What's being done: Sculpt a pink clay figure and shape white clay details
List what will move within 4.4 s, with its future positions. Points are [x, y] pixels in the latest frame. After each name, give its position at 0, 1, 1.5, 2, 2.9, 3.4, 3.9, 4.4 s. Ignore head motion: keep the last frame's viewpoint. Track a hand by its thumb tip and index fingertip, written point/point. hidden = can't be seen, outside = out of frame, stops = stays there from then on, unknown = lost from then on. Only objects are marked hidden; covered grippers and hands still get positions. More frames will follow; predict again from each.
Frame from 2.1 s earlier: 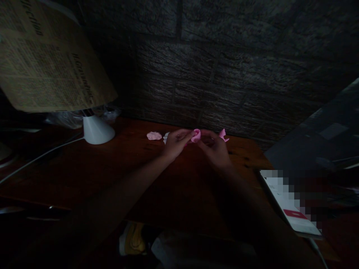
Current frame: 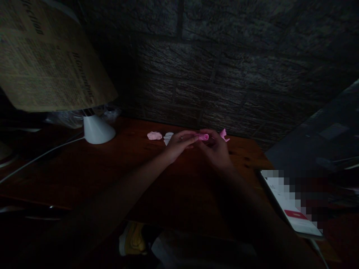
bright pink clay sheet: [203, 137] [201, 137] [200, 136] [199, 138] [198, 139] [195, 142] [194, 150] [197, 147]
left hand: [199, 137]/[197, 134] [196, 135]/[195, 134] [197, 139]/[195, 131] [194, 133]/[193, 131] [194, 131]/[193, 127] [194, 134]/[194, 130] [196, 141]/[197, 138] [196, 140]/[197, 137]

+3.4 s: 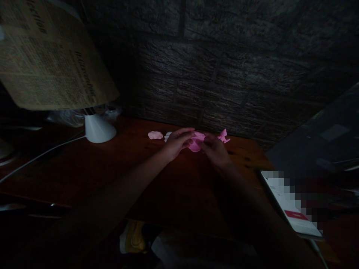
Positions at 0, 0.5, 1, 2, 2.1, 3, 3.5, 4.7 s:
bright pink clay sheet: [196, 142] [194, 150] [198, 147] [200, 143] [200, 143] [199, 140] stops
left hand: [195, 133]/[194, 130] [197, 141]/[198, 138] [197, 140]/[198, 137] [198, 140]/[197, 138] [198, 141]/[197, 138] [196, 138]/[194, 136] [196, 136]/[196, 136] [198, 142]/[196, 137]
right hand: [197, 141]/[198, 139] [195, 148]/[195, 150] [199, 146]/[198, 146] [201, 144]/[200, 139] [201, 144]/[200, 139] [200, 144]/[200, 135] [200, 142]/[202, 135] [200, 141]/[198, 131]

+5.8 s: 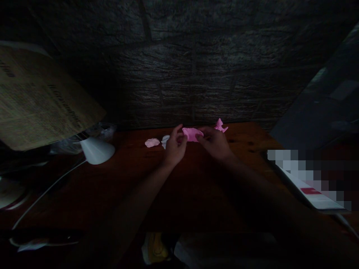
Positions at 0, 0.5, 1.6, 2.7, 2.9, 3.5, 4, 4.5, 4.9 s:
right hand: [197, 136]/[192, 133] [198, 133]/[195, 132] [199, 131]/[198, 131] [190, 136]/[193, 132] [188, 139]/[193, 133] [191, 137]/[194, 134] [190, 137]/[190, 135] [190, 135]/[192, 135] [192, 132]/[193, 136]

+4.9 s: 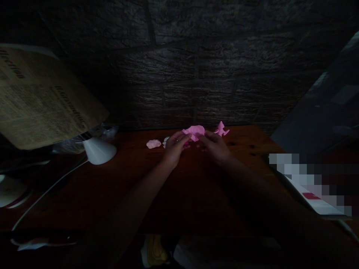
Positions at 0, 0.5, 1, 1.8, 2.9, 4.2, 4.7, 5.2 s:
right hand: [194, 134]/[195, 138] [195, 134]/[196, 136] [195, 134]/[197, 137] [198, 134]/[206, 136] [194, 138]/[202, 132] [194, 138]/[196, 132] [194, 137]/[195, 132] [197, 133]/[196, 129]

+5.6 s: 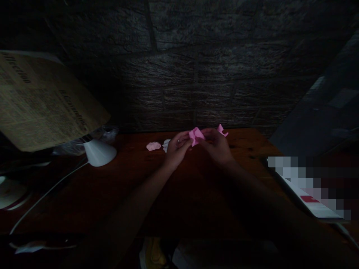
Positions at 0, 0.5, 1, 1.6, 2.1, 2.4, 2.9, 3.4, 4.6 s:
bright pink clay sheet: [196, 136] [195, 137] [193, 144] [194, 147] [194, 149] [193, 147] [192, 146] [192, 146] [199, 146]
left hand: [194, 140]/[192, 134] [193, 140]/[191, 135] [188, 135]/[185, 131] [192, 138]/[191, 136] [192, 138]/[191, 136] [191, 139]/[189, 135] [190, 138]/[188, 134] [191, 138]/[188, 134] [196, 142]/[193, 138]
right hand: [196, 139]/[199, 134] [198, 134]/[197, 135] [195, 137]/[193, 137] [196, 135]/[194, 142] [193, 140]/[192, 141] [194, 138]/[193, 142] [194, 141]/[192, 139] stops

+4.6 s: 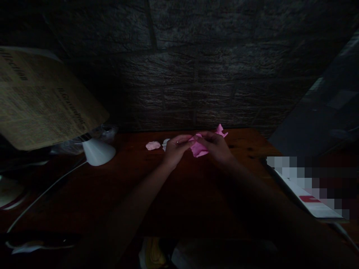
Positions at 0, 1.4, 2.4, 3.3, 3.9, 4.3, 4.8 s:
bright pink clay sheet: [198, 146] [199, 142] [199, 139] stops

